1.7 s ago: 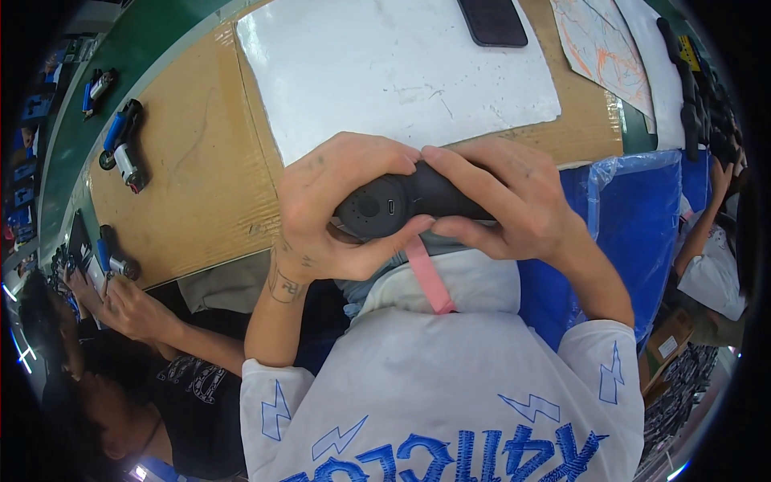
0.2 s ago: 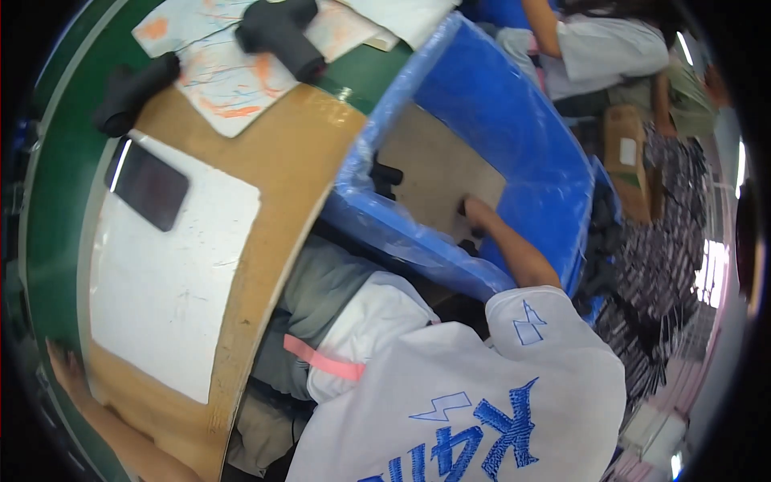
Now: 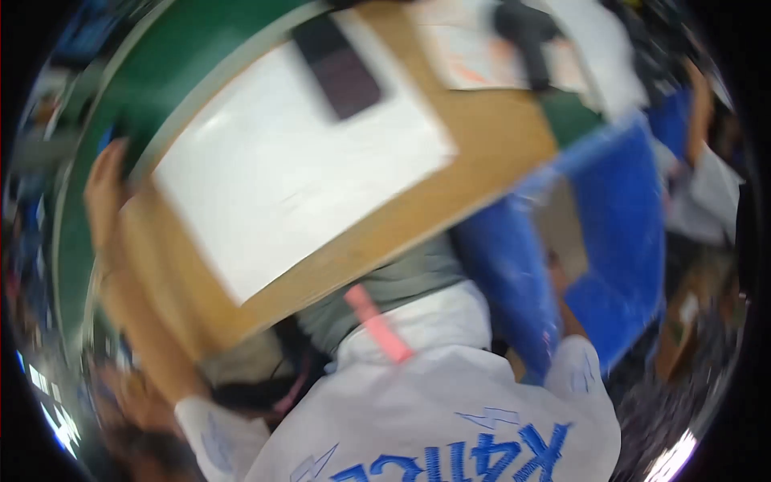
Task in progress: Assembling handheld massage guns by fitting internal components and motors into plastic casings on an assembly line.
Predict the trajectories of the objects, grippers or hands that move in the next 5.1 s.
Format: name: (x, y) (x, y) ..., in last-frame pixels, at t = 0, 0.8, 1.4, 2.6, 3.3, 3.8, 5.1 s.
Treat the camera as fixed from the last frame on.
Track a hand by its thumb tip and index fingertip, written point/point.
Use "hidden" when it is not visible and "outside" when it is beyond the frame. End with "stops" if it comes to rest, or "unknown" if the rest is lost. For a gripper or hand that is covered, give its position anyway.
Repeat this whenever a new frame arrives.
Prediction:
massage gun body with motor and battery: (114, 137) (242, 292) (249, 288) (264, 277) (256, 286) (276, 292) (313, 312)
black casing half: hidden (460, 116) (450, 128) (324, 239) (307, 250) (317, 262) (331, 287)
left hand: (118, 154)/(122, 142) (256, 295)/(225, 268) (261, 287)/(237, 257) (268, 284)/(241, 259) (257, 281)/(241, 256) (205, 289)/(197, 268) (333, 328)/(283, 288)
right hand: (544, 268)/(549, 263) (512, 159)/(513, 136) (497, 188)/(402, 107) (369, 310)/(242, 238) (343, 309)/(231, 261) (230, 281)/(179, 224) (378, 326)/(354, 250)

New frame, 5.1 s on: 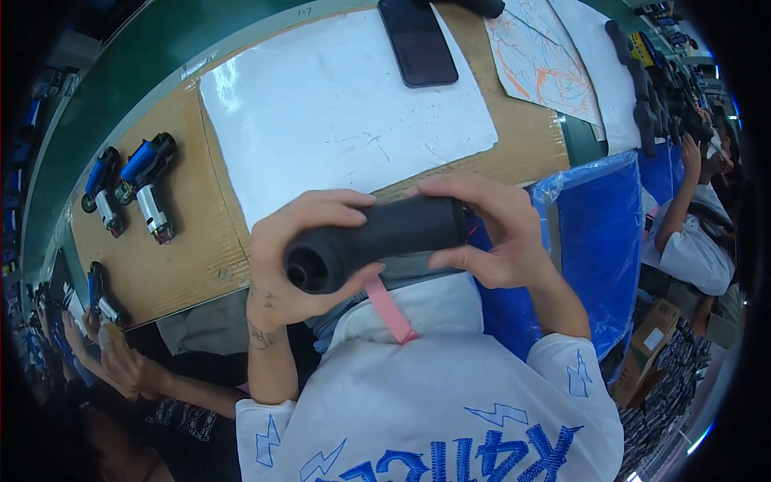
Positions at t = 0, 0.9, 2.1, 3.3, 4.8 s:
massage gun body with motor and battery: (373, 236) (540, 96) hidden hidden hidden
black casing half: (376, 229) (541, 92) hidden hidden hidden
massage gun body with motor and battery: (149, 181) (149, 181) (287, 157) (301, 162) (312, 188)
black casing half: hidden hidden hidden (531, 150) (304, 196)
left hand: (376, 266)/(348, 206) (167, 220)/(152, 204) (304, 234)/(291, 186) (261, 177)/(255, 142) (295, 207)/(280, 174)
right hand: (431, 265)/(424, 188) (588, 112)/(575, 106) (465, 226)/(465, 211) (561, 128)/(544, 98) (384, 250)/(286, 163)

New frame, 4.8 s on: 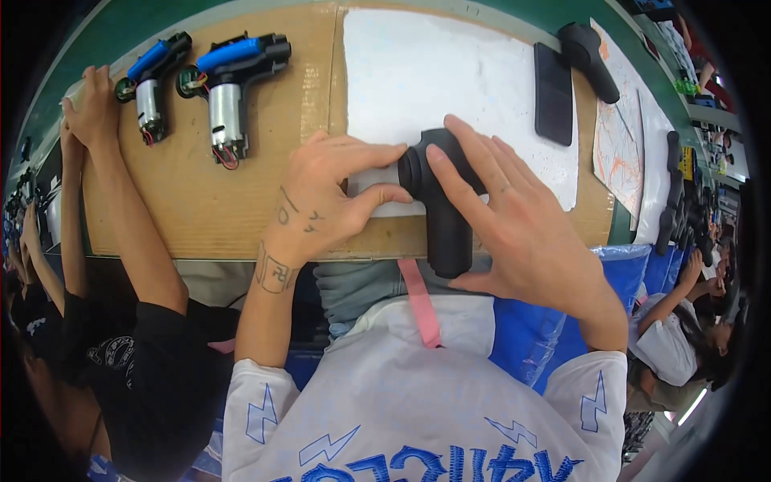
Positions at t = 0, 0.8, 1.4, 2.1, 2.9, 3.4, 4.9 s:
massage gun body with motor and battery: (436, 187) (439, 207) (498, 181) (489, 238) (616, 152) (625, 150) (625, 150)
black casing half: (448, 199) (446, 210) (503, 177) (492, 230) (617, 149) (626, 148) (626, 148)
massage gun body with motor and battery: (229, 84) (229, 84) (229, 84) (229, 84) (229, 84) (241, 82) (426, 155)
left hand: (399, 195)/(399, 156) (310, 107)/(343, 100) (399, 140)/(400, 124) (474, 271)/(490, 210) (220, 143)/(206, 125) (244, 126)/(236, 78) (368, 169)/(375, 128)
right hand: (469, 266)/(432, 155) (403, 168)/(386, 81) (513, 218)/(526, 178) (515, 265)/(535, 215) (631, 195)/(622, 181) (538, 137)/(550, 106) (543, 264)/(542, 262)

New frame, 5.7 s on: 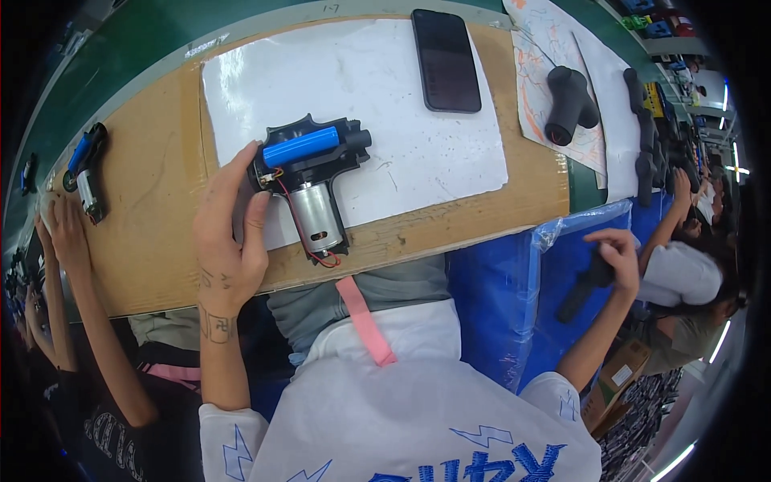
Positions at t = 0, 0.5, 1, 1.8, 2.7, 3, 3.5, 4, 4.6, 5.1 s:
massage gun body with motor and battery: (310, 176) (317, 177) (314, 174) (317, 171) (318, 167) (319, 168) (320, 168) (324, 167) (324, 174) (313, 174)
black casing half: (588, 282) (469, 206) (460, 218) (433, 222) (433, 222) (433, 222) (433, 222) (436, 195) (331, 176) (329, 178)
left hand: (255, 198)/(252, 155) (265, 190)/(258, 153) (269, 187)/(261, 147) (268, 177)/(264, 137) (270, 180)/(269, 131) (265, 179)/(264, 139) (269, 175)/(270, 137) (270, 172)/(268, 127) (281, 173)/(275, 132) (289, 175)/(284, 135)
right hand: (599, 248)/(589, 243) (472, 172)/(477, 149) (465, 283)/(454, 166) (375, 166)/(353, 94) (357, 159)/(327, 100) (357, 160)/(326, 103) (359, 167)/(329, 94) (451, 261)/(432, 158) (378, 236)/(301, 136) (370, 238)/(293, 134)

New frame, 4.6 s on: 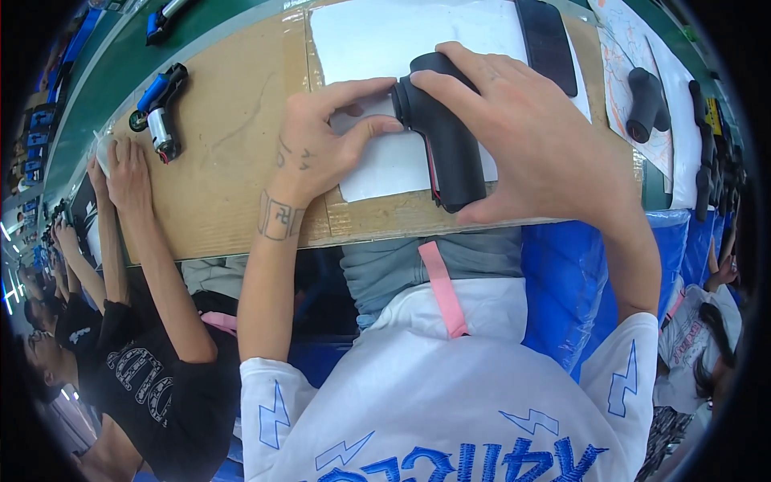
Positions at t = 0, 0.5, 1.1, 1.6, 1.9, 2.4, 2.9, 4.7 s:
massage gun body with motor and battery: (436, 127) (432, 122) (432, 136) (494, 138) (498, 223) (490, 233) (483, 252) (643, 103)
black casing half: (451, 127) (445, 128) (437, 140) (502, 131) (502, 217) (495, 226) (488, 244) (644, 100)
massage gun body with motor and battery: (159, 106) (159, 106) (159, 106) (159, 106) (159, 106) (159, 106) (159, 106) (132, 122)
left hand: (388, 121)/(386, 80) (398, 123)/(402, 82) (310, 87)/(326, 45) (371, 110)/(386, 79) (467, 237)/(490, 169) (454, 259)/(460, 196) (460, 293)/(465, 221) (138, 127)/(108, 125)
right hand: (481, 195)/(425, 83) (472, 197)/(415, 81) (348, 110)/(334, 3) (511, 179)/(515, 95) (511, 274)/(493, 168) (508, 261)/(508, 211) (497, 270)/(499, 208) (558, 224)/(572, 217)

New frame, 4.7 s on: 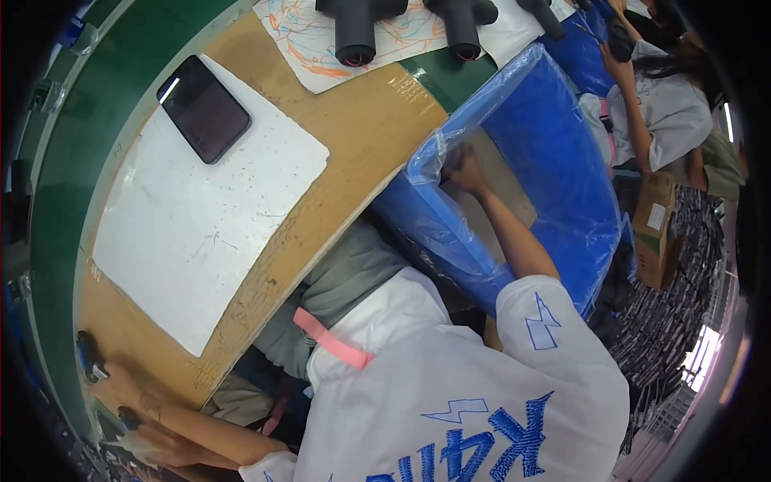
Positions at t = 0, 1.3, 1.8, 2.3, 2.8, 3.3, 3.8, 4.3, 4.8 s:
massage gun body with motor and battery: (90, 358) (218, 307) (223, 298) (221, 295) (225, 287) (218, 293) (203, 324) (203, 324) (233, 272)
black casing half: (452, 166) (316, 182) (315, 187) (321, 195) (246, 232) (225, 293) (200, 320) (200, 320) (231, 266)
left hand: (96, 359)/(79, 370) (219, 328)/(194, 312) (224, 317)/(195, 298) (218, 309)/(189, 287) (223, 302)/(182, 272) (225, 299)/(192, 270) (184, 313)/(153, 277) (173, 310)/(150, 277) (243, 316)/(165, 278)
right hand: (443, 168)/(453, 148) (329, 183)/(306, 114) (342, 191)/(297, 127) (405, 224)/(296, 158) (334, 275)/(211, 185) (314, 307)/(191, 276) (200, 306)/(123, 259) (188, 296)/(139, 260) (289, 287)/(255, 219)

